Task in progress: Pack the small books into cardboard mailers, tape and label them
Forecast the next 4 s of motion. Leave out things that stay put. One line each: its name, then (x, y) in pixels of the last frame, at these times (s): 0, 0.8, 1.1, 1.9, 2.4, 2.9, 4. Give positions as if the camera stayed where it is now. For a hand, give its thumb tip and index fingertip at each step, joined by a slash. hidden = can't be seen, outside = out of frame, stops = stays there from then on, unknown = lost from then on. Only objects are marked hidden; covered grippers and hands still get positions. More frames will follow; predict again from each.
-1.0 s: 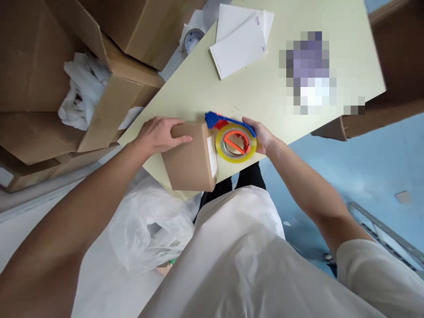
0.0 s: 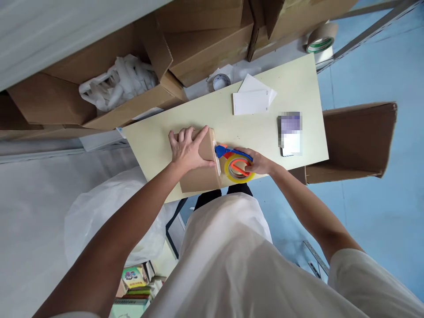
small brown cardboard mailer box: (199, 163) (191, 158) (187, 148) (187, 144) (190, 146) (192, 146) (179, 162)
blue and orange tape dispenser with yellow tape: (236, 164) (246, 185) (231, 156) (234, 178) (226, 134) (233, 158) (228, 156)
left hand: (213, 162)/(204, 127) (207, 150)/(200, 135) (188, 135)/(170, 121) (196, 142)/(182, 117) (200, 154)/(186, 124) (203, 154)/(192, 121) (208, 168)/(197, 136)
right hand: (246, 166)/(235, 146) (252, 187)/(246, 167) (237, 164)/(235, 142) (237, 186)/(237, 163) (233, 141)/(226, 121) (239, 167)/(236, 145) (236, 163)/(227, 144)

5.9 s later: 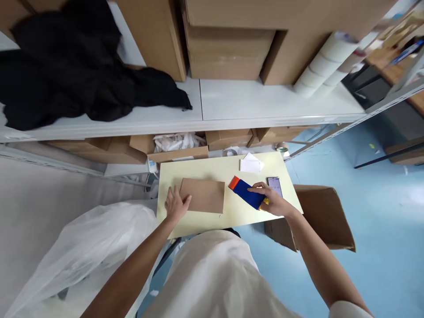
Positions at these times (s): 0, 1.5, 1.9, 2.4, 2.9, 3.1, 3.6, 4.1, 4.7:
small brown cardboard mailer box: (202, 195) (209, 196) (216, 197) (219, 193) stops
blue and orange tape dispenser with yellow tape: (250, 193) (254, 95) stops
left hand: (190, 196)/(177, 186) (195, 221)/(190, 201) (192, 202)/(193, 198) (202, 198)/(201, 188) (217, 192)/(215, 191) (229, 183)/(227, 182) (243, 173)/(240, 172) (239, 158)/(241, 152) (251, 160)/(250, 165)
right hand: (256, 207)/(246, 190) (223, 220)/(228, 196) (236, 198)/(234, 199) (237, 195)/(241, 186) (248, 180)/(246, 173) (250, 173)/(248, 165) (255, 177)/(250, 175) (256, 165)/(250, 163) (255, 164)/(252, 168)

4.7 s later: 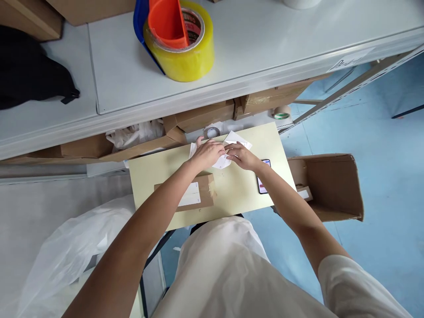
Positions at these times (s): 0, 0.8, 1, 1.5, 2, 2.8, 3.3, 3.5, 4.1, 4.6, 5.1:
white shipping label: (215, 159) (203, 157) (208, 168) (177, 212) (141, 256) (148, 264) (124, 250) (130, 243) (145, 246) (139, 248) (183, 212)
white label backing paper: hidden hidden hidden hidden hidden hidden hidden hidden hidden (137, 228) (114, 153)
left hand: (222, 150)/(222, 156) (208, 145)/(211, 145) (211, 154)/(212, 151) (169, 222)/(173, 214) (138, 272)/(149, 261) (148, 274)/(161, 256) (150, 267)/(159, 266) (156, 264)/(164, 263) (151, 257)/(152, 263) (122, 241)/(125, 243) (109, 162)/(111, 163)
right hand: (226, 157)/(225, 160) (240, 159)/(233, 150) (216, 169)/(217, 150) (180, 220)/(174, 201) (161, 262)/(147, 260) (166, 266)/(153, 261) (146, 278)/(147, 268) (156, 268)/(155, 261) (158, 260)/(163, 258) (160, 258)/(168, 256) (190, 225)/(197, 227)

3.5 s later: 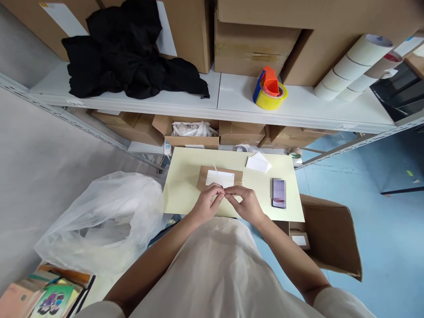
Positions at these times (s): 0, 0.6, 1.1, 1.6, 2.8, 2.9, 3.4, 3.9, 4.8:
white shipping label: (217, 174) (221, 182) (212, 186) (237, 180) (224, 184) (224, 190) (220, 181) stops
white label backing paper: hidden hidden (205, 178) (188, 135) hidden hidden hidden hidden hidden
left hand: (225, 195)/(226, 199) (216, 195)/(217, 197) (193, 183)/(193, 185) (182, 139)/(181, 140) (209, 185)/(206, 185) (209, 189)/(205, 189) (209, 180)/(203, 175) (209, 177)/(204, 171) (217, 184)/(219, 175)
right hand: (226, 196)/(222, 195) (224, 194)/(224, 197) (226, 194)/(227, 197) (238, 189)/(241, 193) (244, 184)/(244, 186) (242, 188)/(243, 192) (235, 181)/(235, 185) (234, 180)/(234, 182) (225, 185)/(224, 175)

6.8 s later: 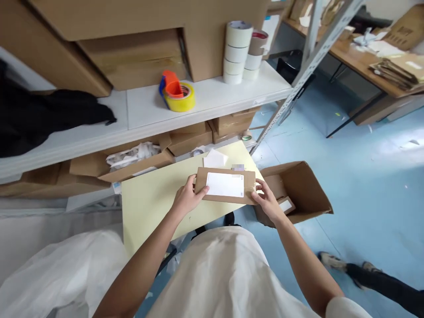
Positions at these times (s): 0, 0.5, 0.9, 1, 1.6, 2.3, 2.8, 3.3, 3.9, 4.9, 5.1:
small brown cardboard mailer box: (225, 185) (298, 172) (309, 172) (304, 172) (276, 179) hidden hidden hidden hidden hidden hidden
white shipping label: (225, 185) (295, 173) (308, 171) (303, 172) (276, 179) hidden hidden hidden hidden hidden hidden
left hand: (206, 188)/(199, 177) (285, 166)/(273, 156) (297, 167)/(289, 158) (295, 171)/(287, 161) (224, 197)/(219, 194) (184, 225)/(184, 214) (143, 255)/(145, 248) outside outside outside outside

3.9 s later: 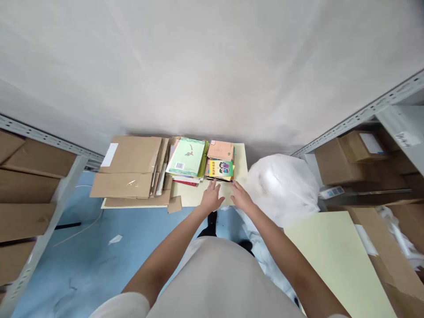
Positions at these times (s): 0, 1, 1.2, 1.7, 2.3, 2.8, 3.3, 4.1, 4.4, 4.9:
small yellow and green children's book: (221, 169) (212, 176) (213, 178) (266, 217) outside outside outside outside outside outside
left hand: (223, 198)/(221, 185) (215, 179)/(217, 182) (213, 182)/(214, 184) (257, 216)/(258, 208) outside/(342, 310) outside outside outside outside outside
right hand: (232, 196)/(228, 183) (218, 188)/(216, 184) (213, 196)/(212, 188) (287, 211)/(282, 205) outside outside outside outside outside outside

